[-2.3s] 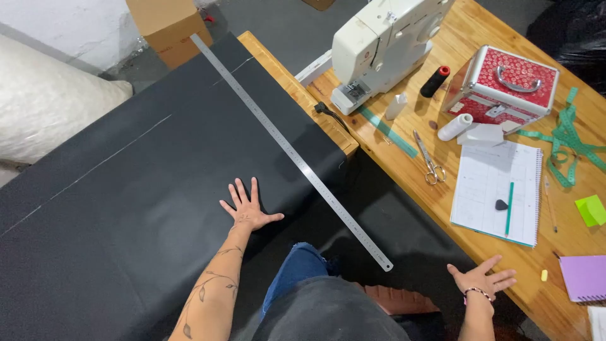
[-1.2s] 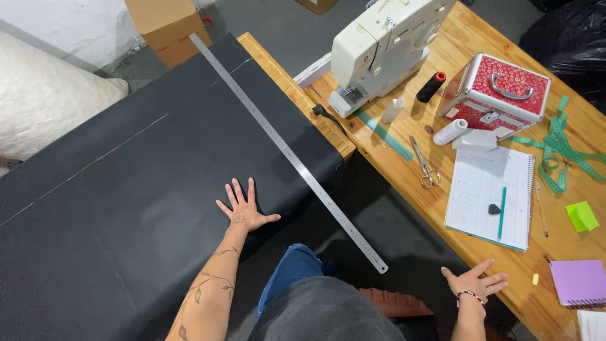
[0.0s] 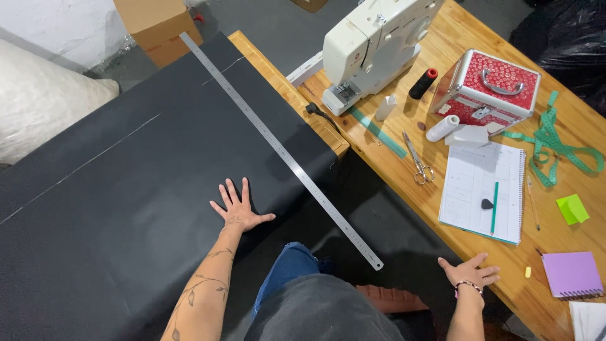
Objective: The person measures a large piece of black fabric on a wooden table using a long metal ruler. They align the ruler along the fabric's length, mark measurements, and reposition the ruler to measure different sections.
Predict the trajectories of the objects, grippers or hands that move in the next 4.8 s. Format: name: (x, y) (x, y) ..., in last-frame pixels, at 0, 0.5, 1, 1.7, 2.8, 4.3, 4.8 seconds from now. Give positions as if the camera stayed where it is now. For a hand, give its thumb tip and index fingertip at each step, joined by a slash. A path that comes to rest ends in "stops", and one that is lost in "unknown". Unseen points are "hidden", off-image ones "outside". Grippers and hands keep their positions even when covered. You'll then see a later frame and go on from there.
long metal ruler: (282, 152) (282, 152) (276, 137) (285, 147) (284, 149) (279, 147) (276, 143)
large black fabric: (134, 201) (134, 201) (134, 201) (214, 157) (172, 166) (171, 169) (174, 162)
left hand: (275, 218)/(243, 179) (278, 204)/(242, 178) (278, 153)/(264, 135) (289, 157)/(278, 134) (298, 175)/(283, 150) stops
right hand: (440, 258)/(489, 255) (447, 237)/(449, 236) (312, 209)/(303, 215) (307, 209)/(318, 205) (329, 217)/(330, 227) (339, 220)/(332, 224) (341, 221)/(331, 223)

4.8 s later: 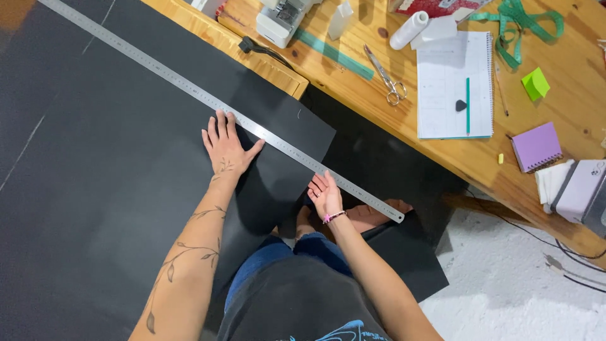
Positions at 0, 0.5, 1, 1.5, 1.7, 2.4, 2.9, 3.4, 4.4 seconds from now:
long metal ruler: (223, 109) (223, 108) (255, 126) (272, 136) (280, 141) (287, 144) (283, 143) (278, 140) (278, 140)
large black fabric: (104, 175) (103, 173) (108, 191) (106, 191) (107, 195) (108, 191) (110, 191) (113, 185) (113, 186)
left hand: (264, 141)/(230, 113) (264, 141)/(230, 113) (259, 131)/(241, 116) (262, 133)/(244, 118) (266, 137)/(253, 124) (254, 131)/(238, 114) stops

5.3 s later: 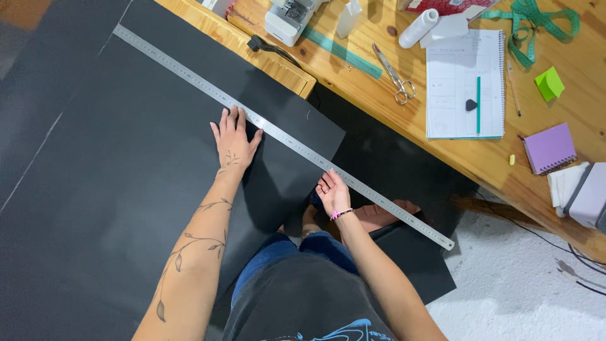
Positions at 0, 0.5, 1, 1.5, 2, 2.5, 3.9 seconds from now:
long metal ruler: (283, 137) (283, 138) (285, 138) (290, 142) (288, 140) (286, 139) (226, 100)
large black fabric: (120, 180) (121, 181) (119, 182) (119, 176) (117, 178) (113, 194) (110, 161)
left hand: (261, 130)/(242, 109) (261, 131)/(241, 109) (260, 131)/(241, 109) (260, 131)/(242, 109) (259, 132)/(242, 109) (243, 122)/(226, 103) (208, 98)/(190, 78)

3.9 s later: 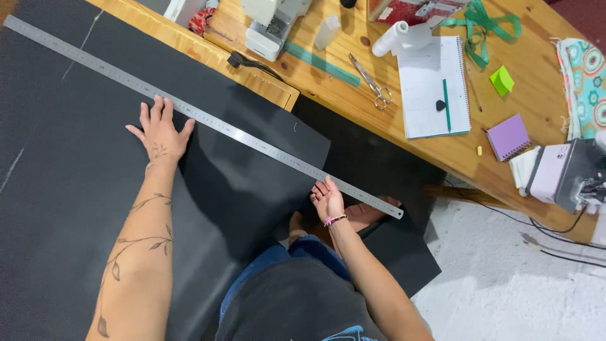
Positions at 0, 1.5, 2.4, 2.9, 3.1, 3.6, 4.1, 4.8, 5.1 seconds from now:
long metal ruler: (210, 121) (240, 133) (235, 131) (221, 130) (224, 131) (214, 125) (198, 113) (192, 109) (191, 108)
large black fabric: (90, 199) (81, 239) (84, 233) (71, 227) stops
left hand: (190, 121)/(169, 101) (194, 119)/(168, 98) (194, 120)/(164, 97) (213, 134)/(163, 99) (213, 134)/(162, 100) (185, 116)/(167, 100) (87, 62)/(58, 57) (86, 57)/(54, 50) (89, 60)/(53, 51)
right hand: (326, 174)/(318, 181) (329, 175)/(326, 178) (329, 174)/(328, 178) (303, 183)/(303, 199) (273, 194)/(285, 205) (195, 125)/(187, 100) stops

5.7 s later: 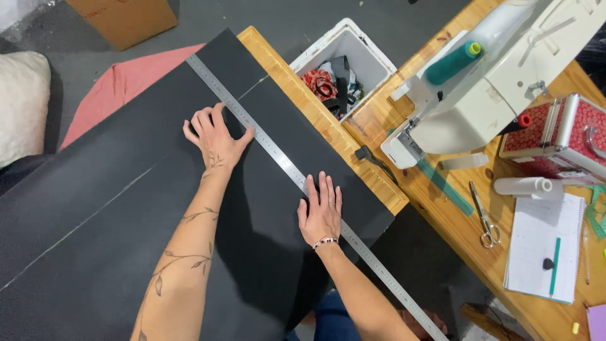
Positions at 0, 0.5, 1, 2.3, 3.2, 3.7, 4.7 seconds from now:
long metal ruler: (312, 192) (314, 196) (329, 209) (311, 188) stops
left hand: (249, 124)/(222, 105) (252, 126)/(229, 111) (277, 277)/(248, 249) (193, 65)/(174, 61) (192, 60)/(187, 63) (182, 57)/(177, 63) (186, 57)/(188, 61)

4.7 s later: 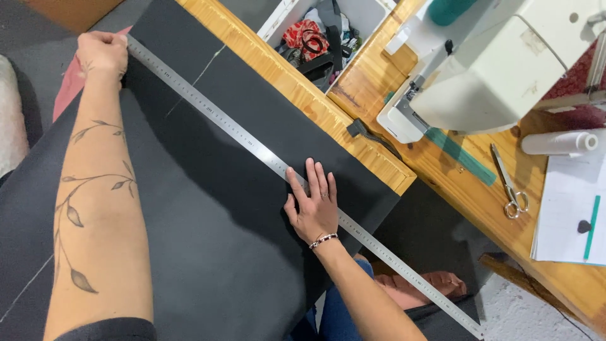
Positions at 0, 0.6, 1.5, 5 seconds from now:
long metal ruler: (294, 178) (280, 172) (266, 163) (325, 201)
large black fabric: (166, 242) (166, 242) (166, 242) (248, 246)
left hand: (122, 36)/(126, 41) (191, 81)/(160, 62) (221, 122)/(151, 64) unknown
right hand: (291, 194)/(288, 169) (290, 196)/(287, 172) (288, 197)/(287, 172) (405, 273)/(410, 271)

